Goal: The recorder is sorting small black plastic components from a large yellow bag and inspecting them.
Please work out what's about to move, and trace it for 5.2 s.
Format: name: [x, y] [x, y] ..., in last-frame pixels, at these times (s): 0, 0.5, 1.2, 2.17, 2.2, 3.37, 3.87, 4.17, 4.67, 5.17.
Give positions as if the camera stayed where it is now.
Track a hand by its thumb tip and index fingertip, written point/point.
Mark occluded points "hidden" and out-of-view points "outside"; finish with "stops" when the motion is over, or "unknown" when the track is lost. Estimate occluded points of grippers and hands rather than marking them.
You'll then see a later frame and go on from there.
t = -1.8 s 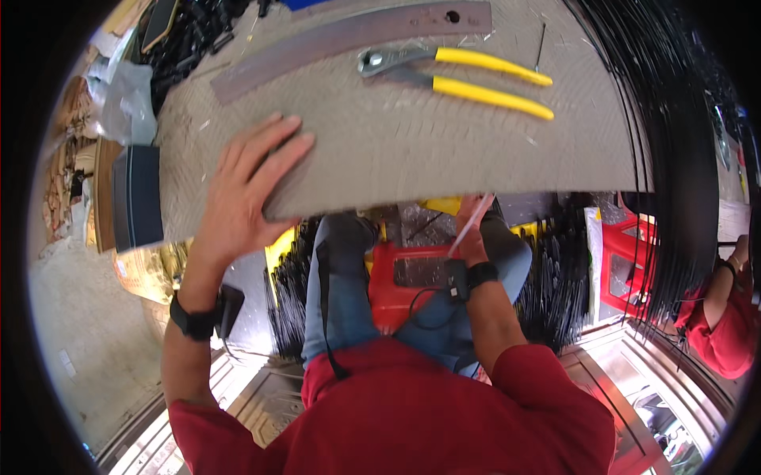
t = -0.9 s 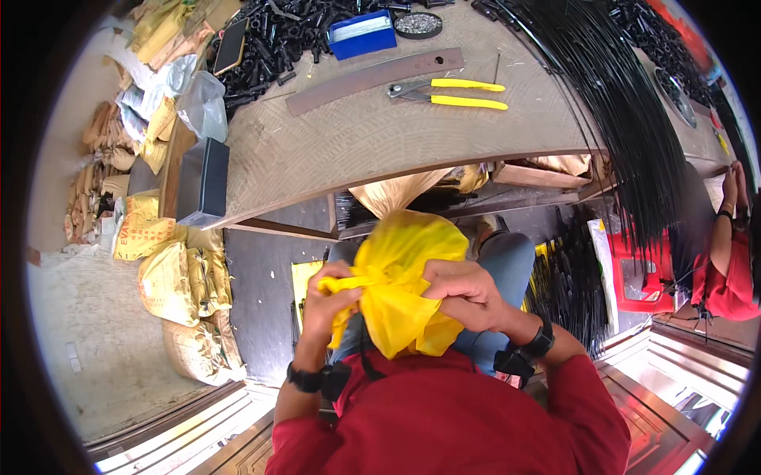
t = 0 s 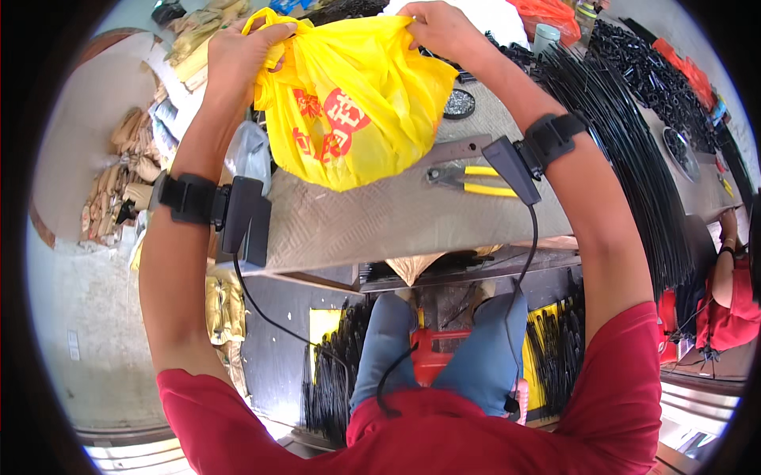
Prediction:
yellow plastic bag with red print: [351, 104] [367, 117] [353, 110] [351, 111] [349, 114] [326, 67] [329, 63] [310, 75] [354, 110] [359, 101]
left hand: [297, 20]/[278, 16] [327, 36]/[352, 43] [343, 101]/[344, 93] [321, 116]/[327, 88] [330, 118]/[332, 90] [304, 43]/[301, 37] [233, 74]/[264, 53] [228, 94]/[252, 69] [241, 152]/[263, 160] [311, 138]/[303, 89]
right hand: [412, 24]/[403, 27] [440, 61]/[427, 54] [365, 103]/[374, 93] [376, 124]/[378, 103] [377, 122]/[376, 99] [365, 34]/[377, 22] outside [336, 135]/[330, 125] [419, 98]/[421, 86] [369, 44]/[367, 41]

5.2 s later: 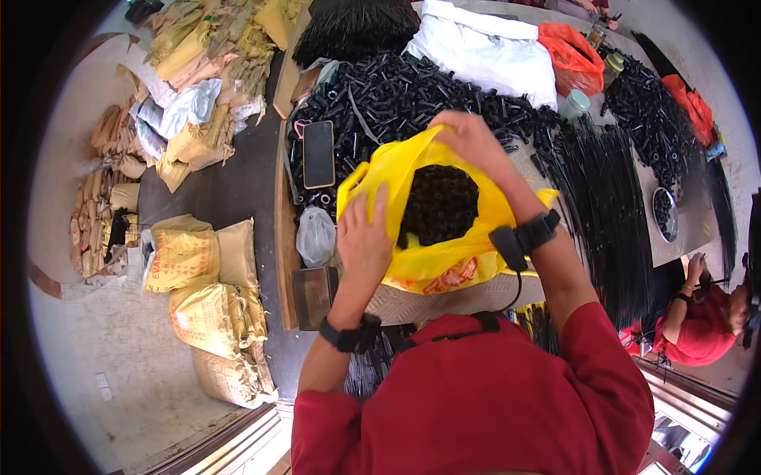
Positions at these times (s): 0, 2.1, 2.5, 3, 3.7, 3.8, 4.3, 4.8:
left hand: [388, 232]/[382, 191] [392, 241]/[404, 242] [373, 235]/[391, 227] [378, 237]/[394, 232] [383, 234]/[398, 231] [382, 233]/[397, 227] [382, 234]/[394, 232] [377, 234]/[390, 231]
right hand: [438, 137]/[434, 129] [409, 218]/[409, 202] [412, 210]/[409, 196] [419, 208]/[413, 197] [409, 207]/[402, 197] [409, 206]/[405, 195] [411, 197]/[404, 181] [412, 207]/[408, 192]

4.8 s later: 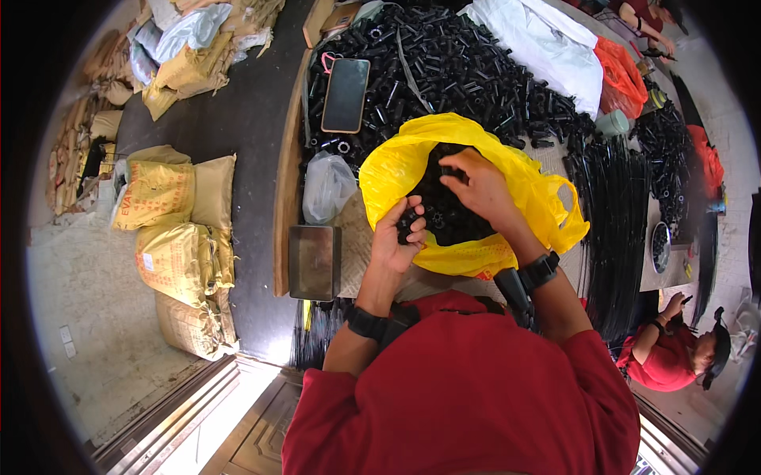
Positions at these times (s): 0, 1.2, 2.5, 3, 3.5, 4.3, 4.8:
handful of small black plastic parts: [407, 224] [412, 225] [426, 259] [426, 262] [420, 257] stops
left hand: [400, 200]/[414, 199] [393, 197]/[423, 183] [423, 231]/[441, 240] [420, 237]/[441, 240] [410, 232]/[431, 234] [408, 237]/[432, 238] [401, 233]/[428, 230]
right hand: [446, 179]/[444, 162] [460, 188]/[454, 171] [426, 200]/[420, 182] [430, 187]/[420, 176] [426, 203]/[424, 188] [423, 215]/[418, 192] [438, 207]/[434, 201]

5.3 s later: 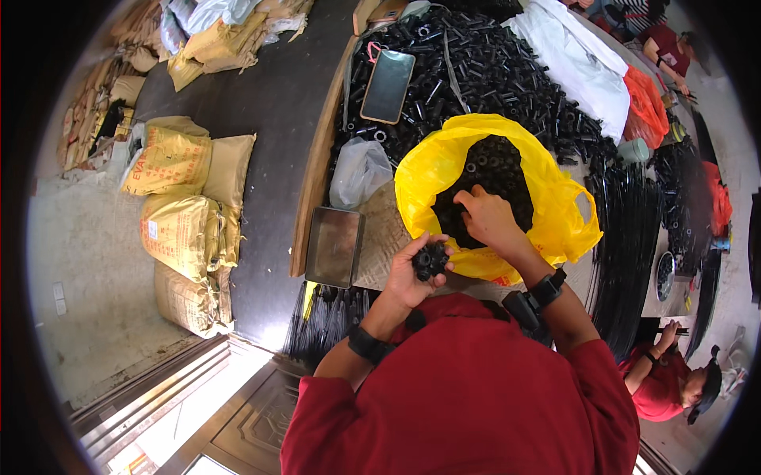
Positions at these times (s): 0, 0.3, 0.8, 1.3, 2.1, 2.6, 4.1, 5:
handful of small black plastic parts: [430, 260] [439, 260] [435, 261] [438, 258] [440, 252] [436, 256] [338, 233] [338, 233]
left hand: [419, 234]/[442, 237] [430, 233]/[453, 233] [425, 234]/[453, 238] [428, 228]/[453, 232] [429, 226]/[456, 224] [421, 225]/[448, 226] [434, 220]/[451, 226] [429, 211]/[453, 215]
right hand: [467, 214]/[461, 200] [470, 206]/[468, 195] [451, 226]/[449, 213] [449, 241]/[452, 225] [483, 192]/[483, 180] [454, 240]/[452, 227] [479, 213]/[481, 192] [461, 225]/[457, 206]

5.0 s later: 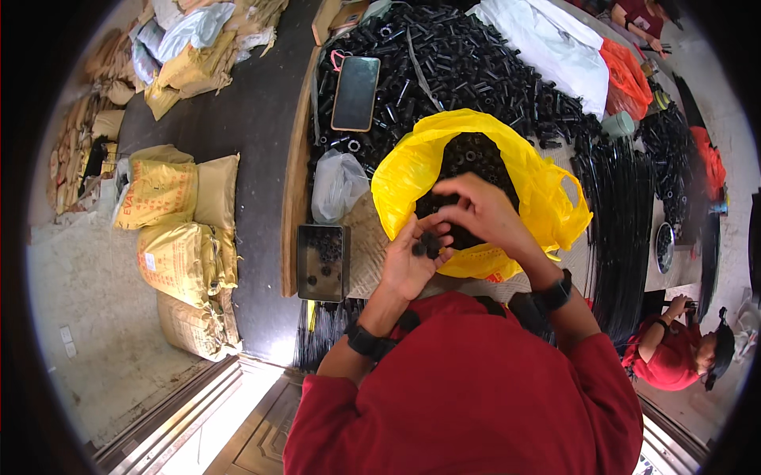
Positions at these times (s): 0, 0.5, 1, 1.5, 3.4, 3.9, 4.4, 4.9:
right hand: [446, 227]/[440, 208] [460, 210]/[454, 191] [445, 191]/[435, 176] [447, 219]/[439, 207] [455, 207]/[455, 195] [439, 207]/[434, 195] [459, 172]/[459, 157] [456, 200]/[457, 188]

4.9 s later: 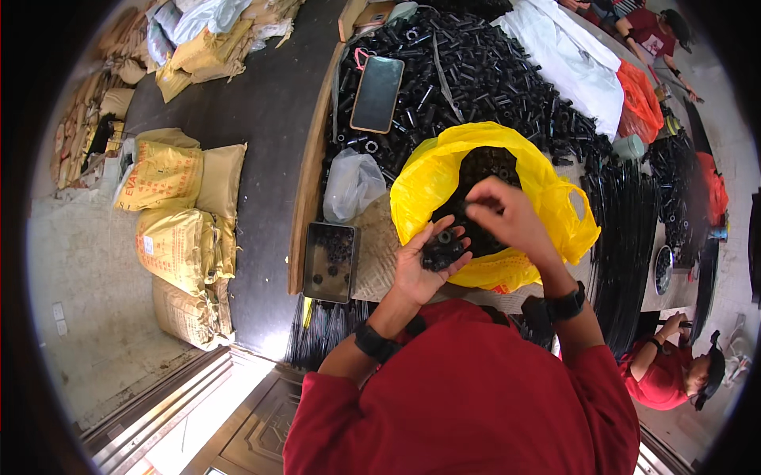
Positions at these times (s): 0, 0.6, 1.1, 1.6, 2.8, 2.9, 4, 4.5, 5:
handful of small black plastic parts: [442, 249] [439, 249] [430, 258] [433, 254] [335, 260] stops
handful of small black plastic parts: hidden hidden hidden hidden hidden hidden [444, 229] [433, 234] [422, 242]
left hand: [428, 225]/[448, 219] [426, 229]/[442, 226] [422, 224]/[433, 225] [422, 228]/[434, 231] [318, 244]/[317, 236] [318, 244]/[318, 236] [434, 213]/[452, 210] [426, 212]/[442, 210] [413, 215]/[434, 223]
right hand: [471, 210]/[473, 198] [476, 170]/[472, 157] [449, 237]/[446, 229] [469, 175]/[464, 159] [388, 229]/[385, 226] [405, 223]/[402, 222] [470, 201]/[464, 193] [473, 209]/[470, 198] [463, 230]/[448, 221]

